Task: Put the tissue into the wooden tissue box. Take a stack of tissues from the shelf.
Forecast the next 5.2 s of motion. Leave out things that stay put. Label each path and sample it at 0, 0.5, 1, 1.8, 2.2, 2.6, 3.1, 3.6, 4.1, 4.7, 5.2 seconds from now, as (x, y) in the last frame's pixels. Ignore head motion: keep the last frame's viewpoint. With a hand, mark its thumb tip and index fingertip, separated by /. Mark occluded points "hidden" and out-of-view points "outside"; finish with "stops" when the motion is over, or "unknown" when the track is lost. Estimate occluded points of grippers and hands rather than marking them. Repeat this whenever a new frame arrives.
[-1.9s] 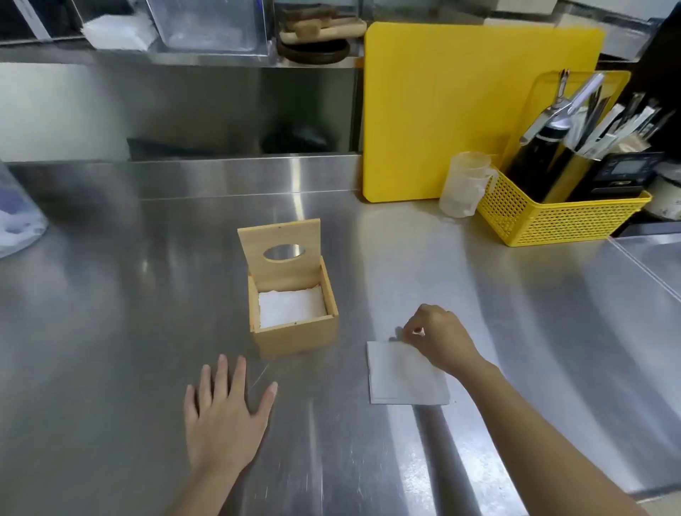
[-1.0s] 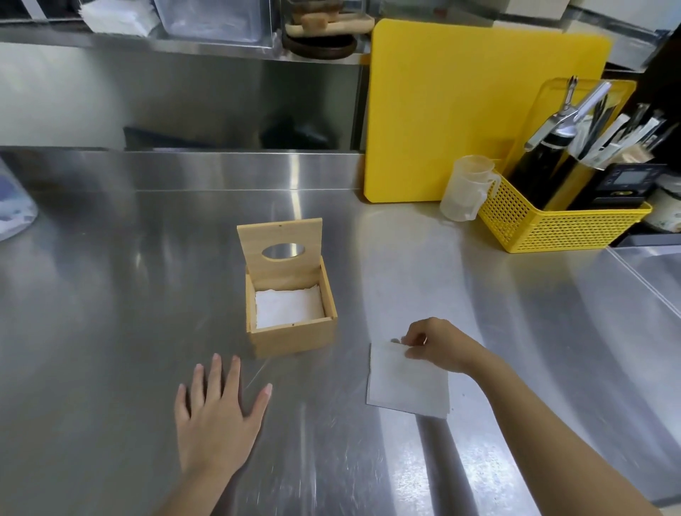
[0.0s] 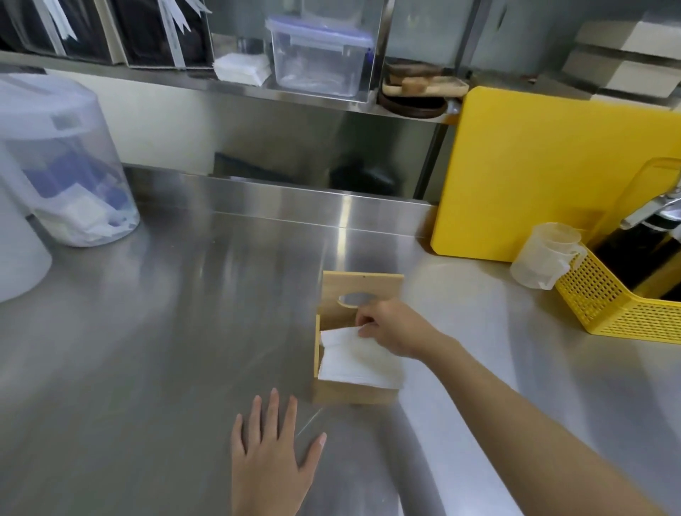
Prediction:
flat white tissue: (360, 359) (346, 356) (346, 357) (343, 351) (338, 354) (337, 355) (335, 355) (354, 348) stops
left hand: (319, 427)/(295, 424) (315, 426)/(288, 421) (316, 427)/(288, 419) (316, 428)/(288, 417) (317, 429)/(288, 421) (316, 428)/(288, 422) (315, 427)/(287, 424) (299, 348)/(279, 323) (276, 99)/(251, 70) (223, 45)/(207, 46) (237, 53)/(235, 55)
right hand: (358, 324)/(357, 328) (360, 328)/(349, 326) (376, 359)/(357, 345) (350, 348)/(346, 336) (347, 359)/(325, 337) (339, 364)/(328, 342) (328, 363)/(317, 330) (361, 325)/(340, 287) (349, 141)/(345, 110) (252, 66)/(267, 67) (253, 59)/(257, 85)

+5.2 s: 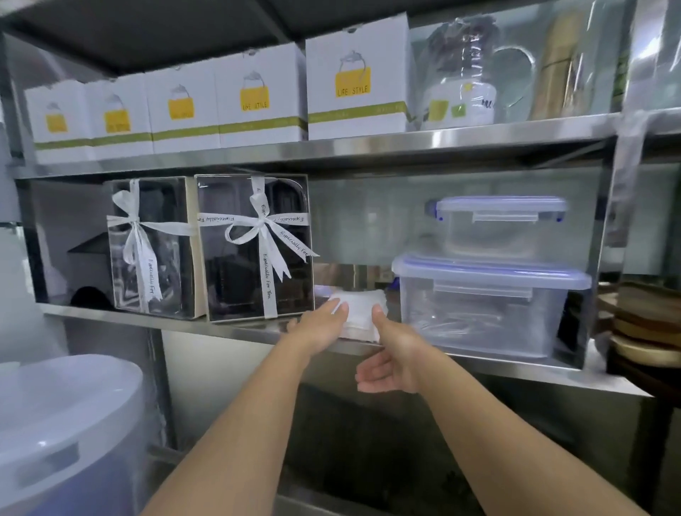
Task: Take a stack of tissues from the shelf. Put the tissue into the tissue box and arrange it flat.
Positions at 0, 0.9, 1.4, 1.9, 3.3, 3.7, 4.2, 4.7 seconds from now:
stack of white tissues: (359, 313) (342, 374) (381, 491) hidden hidden hidden hidden hidden
left hand: (346, 300)/(342, 297) (337, 379)/(333, 367) (362, 455)/(386, 446) unknown
right hand: (370, 307)/(370, 334) (352, 366)/(369, 361) (393, 469)/(398, 458) unknown

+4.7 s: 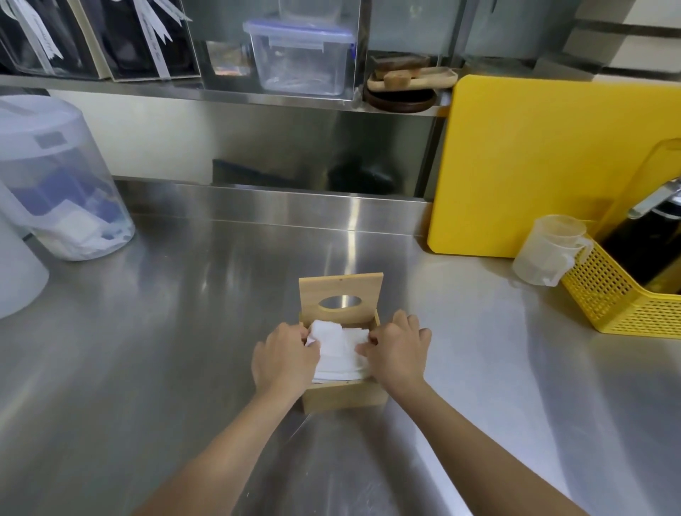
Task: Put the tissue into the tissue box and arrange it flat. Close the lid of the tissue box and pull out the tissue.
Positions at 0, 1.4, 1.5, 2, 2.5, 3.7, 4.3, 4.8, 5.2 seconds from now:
left hand: (310, 333)/(309, 348) (329, 362)/(315, 341) (321, 365)/(316, 343) (310, 358)/(316, 337) (302, 325)/(310, 326) (314, 341)/(304, 309) (322, 336)/(327, 312) stops
right hand: (365, 334)/(372, 340) (372, 351)/(368, 331) (371, 350)/(368, 328) (385, 337)/(375, 326) (387, 297)/(380, 300) (373, 337)/(374, 313) (331, 329)/(333, 324) (327, 334)/(330, 331) (330, 330)/(328, 321)

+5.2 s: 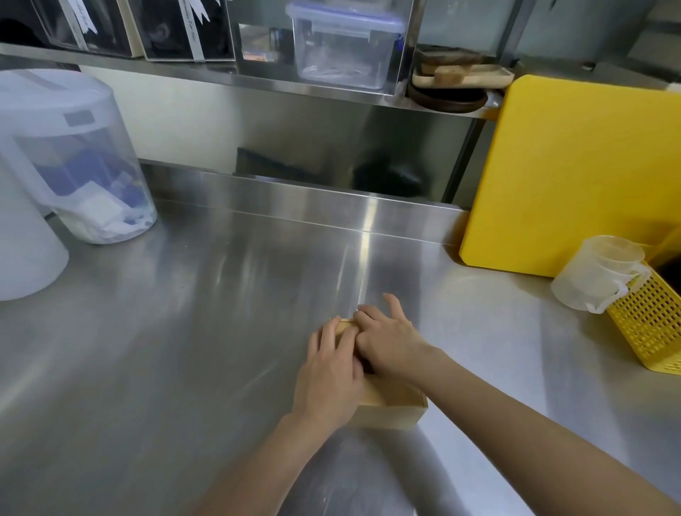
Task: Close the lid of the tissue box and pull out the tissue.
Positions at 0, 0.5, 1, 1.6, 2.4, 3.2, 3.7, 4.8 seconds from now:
crumpled white tissue sheet: hidden hidden (369, 361) (374, 361) (382, 366) (379, 357) (383, 353) (379, 356)
left hand: (352, 348)/(357, 321) (358, 347)/(362, 325) (382, 365)/(384, 337) (373, 345)/(375, 345) (359, 370)/(369, 376) (369, 361)/(386, 337) (383, 349)/(379, 327) (369, 348)/(373, 349)
right hand: (356, 344)/(354, 333) (362, 354)/(365, 352) (378, 361)/(381, 362) (378, 359)/(381, 354) (381, 374)/(382, 364) (376, 337)/(380, 327) (402, 352)/(386, 346) (380, 353)/(390, 354)

